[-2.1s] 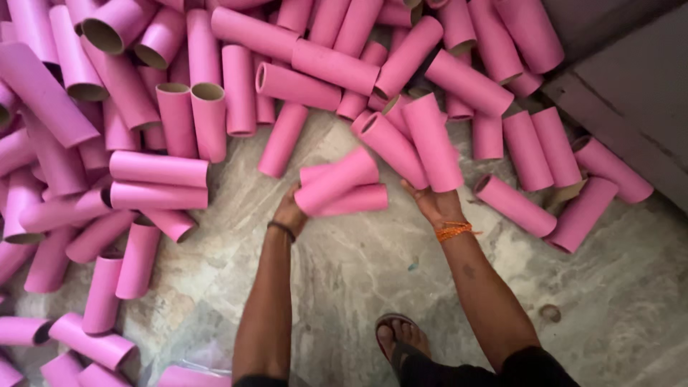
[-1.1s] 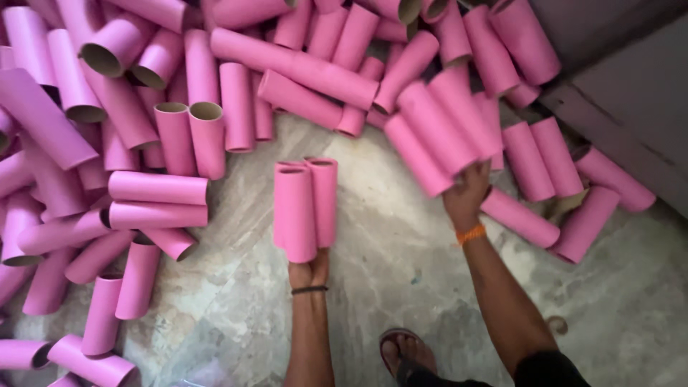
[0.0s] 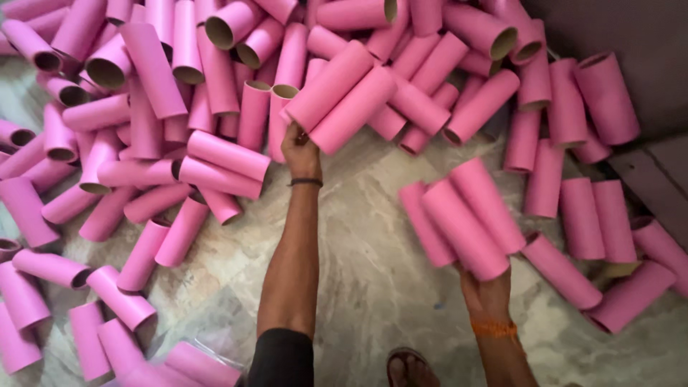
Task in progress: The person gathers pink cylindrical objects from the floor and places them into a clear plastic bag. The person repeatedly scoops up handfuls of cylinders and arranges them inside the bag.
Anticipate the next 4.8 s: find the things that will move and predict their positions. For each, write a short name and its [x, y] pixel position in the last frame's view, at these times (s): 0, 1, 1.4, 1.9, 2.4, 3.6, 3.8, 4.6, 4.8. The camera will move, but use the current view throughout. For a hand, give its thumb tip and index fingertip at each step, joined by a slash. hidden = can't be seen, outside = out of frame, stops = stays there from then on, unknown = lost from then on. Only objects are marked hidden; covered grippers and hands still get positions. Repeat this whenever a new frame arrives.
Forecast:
clear plastic bag: [183, 365] [183, 365] [183, 365] [183, 365] [183, 365] outside outside outside outside
bunch of pink cardboard tubes: [339, 97] [293, 350] outside outside outside stops
bunch of pink cardboard tubes: [462, 218] [370, 300] outside outside outside stops
left hand: [315, 133]/[310, 124] [322, 308]/[325, 299] outside outside outside outside outside outside outside
right hand: [487, 241]/[483, 222] [384, 285]/[362, 276] outside outside outside outside outside outside outside

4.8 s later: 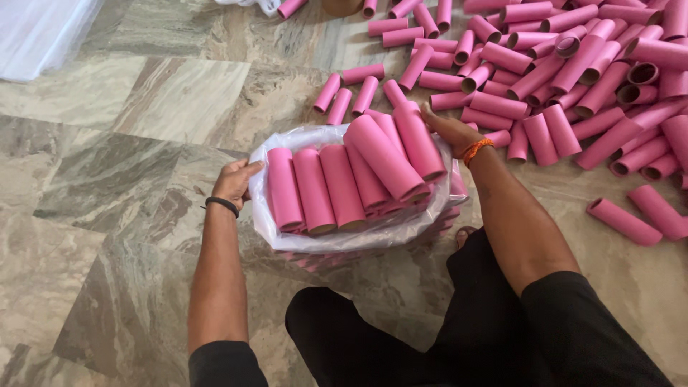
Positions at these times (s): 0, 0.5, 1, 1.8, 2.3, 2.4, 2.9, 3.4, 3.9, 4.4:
clear plastic bag: [353, 200] [344, 187] [356, 188] [353, 185] [364, 190] [359, 193] [303, 217] stops
left hand: [258, 163]/[260, 163] [228, 166]/[228, 153] [219, 206]/[222, 198] [377, 199]/[374, 164] [450, 184]/[449, 177] [448, 187]/[447, 178] [417, 194]/[428, 171] [562, 293]/[573, 278] outside outside
right hand: [427, 110]/[417, 123] [446, 97]/[451, 99] [498, 122]/[496, 118] [479, 140]/[479, 121] [486, 151]/[486, 123] [486, 159]/[491, 128] outside outside outside outside

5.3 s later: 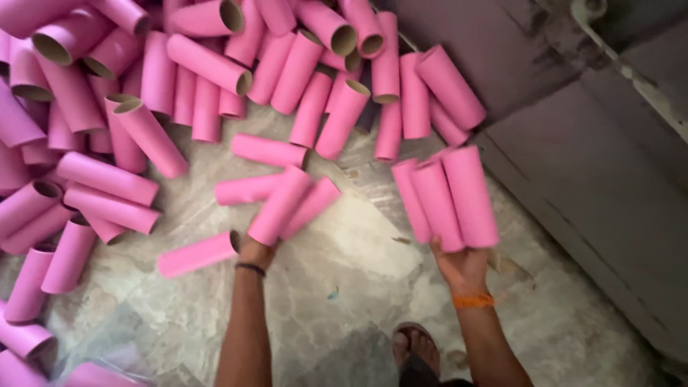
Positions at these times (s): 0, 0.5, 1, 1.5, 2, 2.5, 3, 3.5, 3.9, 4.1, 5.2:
clear plastic bag: [102, 372] [102, 372] [102, 372] [102, 372] [102, 372] [102, 372] [102, 372] [102, 372] [102, 372] [102, 372] outside
bunch of pink cardboard tubes: [279, 200] [272, 200] [170, 328] [174, 316] [64, 243] [145, 342] [149, 383] outside outside outside outside
bunch of pink cardboard tubes: [446, 199] [393, 134] [235, 151] [171, 191] [194, 215] [189, 241] [192, 326] outside outside outside outside
left hand: [263, 217]/[264, 209] [252, 214]/[246, 199] [134, 353]/[136, 336] [148, 335]/[152, 315] [72, 280]/[65, 271] [168, 321]/[171, 321] [149, 376]/[149, 367] outside outside outside outside
right hand: [475, 213]/[458, 198] [432, 159]/[419, 147] [289, 181]/[289, 160] [243, 193]/[227, 184] [238, 215]/[215, 209] [231, 232]/[212, 238] [233, 269]/[202, 264] outside outside outside outside

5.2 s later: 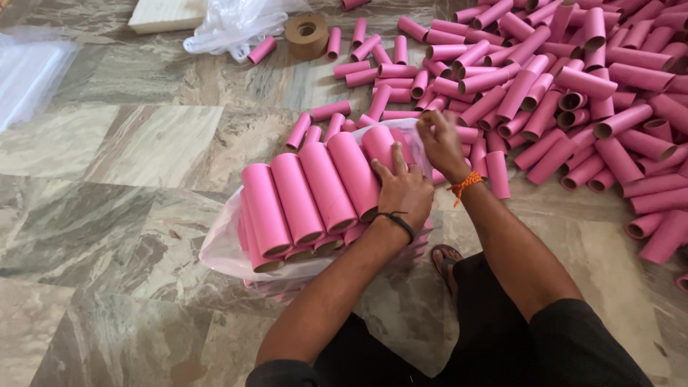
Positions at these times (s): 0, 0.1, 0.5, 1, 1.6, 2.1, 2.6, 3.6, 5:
clear plastic bag: [317, 220] [317, 220] [334, 216] [331, 211] [324, 191] [322, 195] [324, 196] [361, 208] [361, 208]
left hand: [423, 188]/[417, 176] [425, 187]/[419, 177] [433, 187]/[429, 173] [300, 175]/[299, 162] [184, 178]/[166, 173] [182, 231]/[185, 220] [173, 199]/[174, 184] [251, 303]/[264, 307] [439, 170]/[457, 160]
right hand: [417, 126]/[422, 122] [411, 135]/[416, 125] [442, 156]/[433, 141] [440, 116]/[423, 130] [404, 131]/[420, 99] [343, 211]/[330, 183] [224, 246]/[214, 232] [510, 207]/[509, 192] [563, 121]/[568, 110]

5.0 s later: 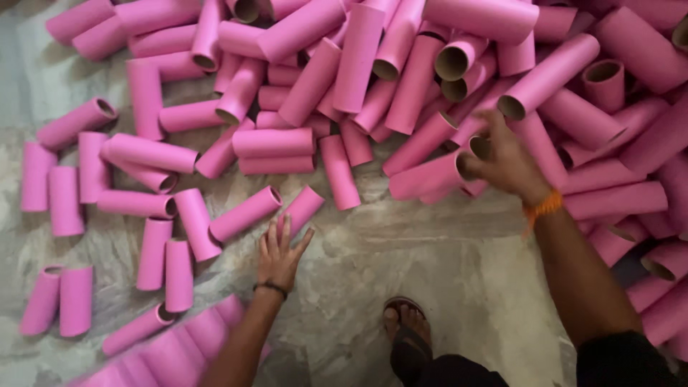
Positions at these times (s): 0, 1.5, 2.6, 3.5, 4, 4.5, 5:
bunch of pink cardboard tubes: [296, 215] [278, 202] [366, 22] [285, 293] outside outside outside
bunch of pink cardboard tubes: [441, 172] [403, 201] [605, 47] [388, 265] outside outside outside
left hand: [287, 245]/[310, 222] [245, 203]/[248, 191] [337, 73]/[328, 62] [314, 279]/[321, 272] outside outside outside
right hand: [458, 158]/[469, 126] [439, 214]/[425, 202] [564, 91]/[593, 80] [427, 263]/[415, 254] [436, 363]/[419, 347] outside outside

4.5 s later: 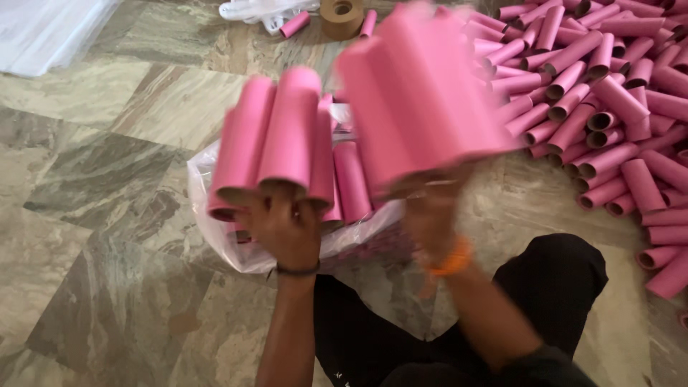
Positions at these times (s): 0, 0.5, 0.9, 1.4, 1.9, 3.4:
clear plastic bag: [306, 210] [306, 210] [322, 205] [323, 203] [310, 184] [331, 166]
bunch of pink cardboard tubes: [274, 145] [255, 163] stops
bunch of pink cardboard tubes: [419, 102] [356, 151] stops
left hand: [304, 196]/[293, 185] [221, 197]/[193, 177] [204, 158]/[220, 169] [214, 147]/[222, 149] [171, 174]/[185, 175] [334, 161]/[316, 110]
right hand: [380, 193]/[373, 176] [422, 159]/[442, 114] [397, 138]/[406, 103] [403, 116]/[408, 113] [422, 110]/[415, 103] [470, 103]/[474, 62]

